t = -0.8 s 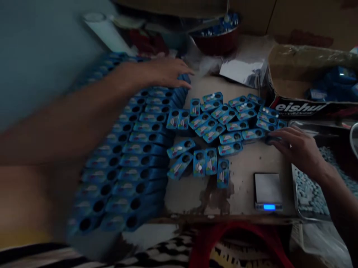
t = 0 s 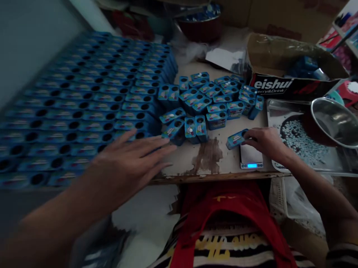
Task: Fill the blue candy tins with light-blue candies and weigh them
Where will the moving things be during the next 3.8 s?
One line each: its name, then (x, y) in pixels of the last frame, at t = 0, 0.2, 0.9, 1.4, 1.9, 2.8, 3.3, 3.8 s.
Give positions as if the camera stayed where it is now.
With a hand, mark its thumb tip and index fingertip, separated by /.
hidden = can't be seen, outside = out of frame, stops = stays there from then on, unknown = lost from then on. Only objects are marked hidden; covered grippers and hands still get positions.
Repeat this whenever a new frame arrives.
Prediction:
blue candy tin: (237, 139) (255, 148) (257, 148) (256, 147) (299, 142) (286, 131) (262, 149) (262, 149)
left hand: (166, 159)/(179, 149) (201, 156)/(207, 149) (235, 158)/(235, 145) (255, 154)/(247, 145) (305, 136)/(298, 143) (280, 137)/(273, 126) (251, 159)/(241, 139) (224, 161)/(219, 146)
right hand: (244, 141)/(244, 140) (261, 151)/(262, 149) (278, 155)/(278, 144) (293, 137)/(288, 137) (291, 134)/(280, 138) (289, 138)/(289, 137) (285, 151)/(287, 146) (291, 143)/(294, 142)

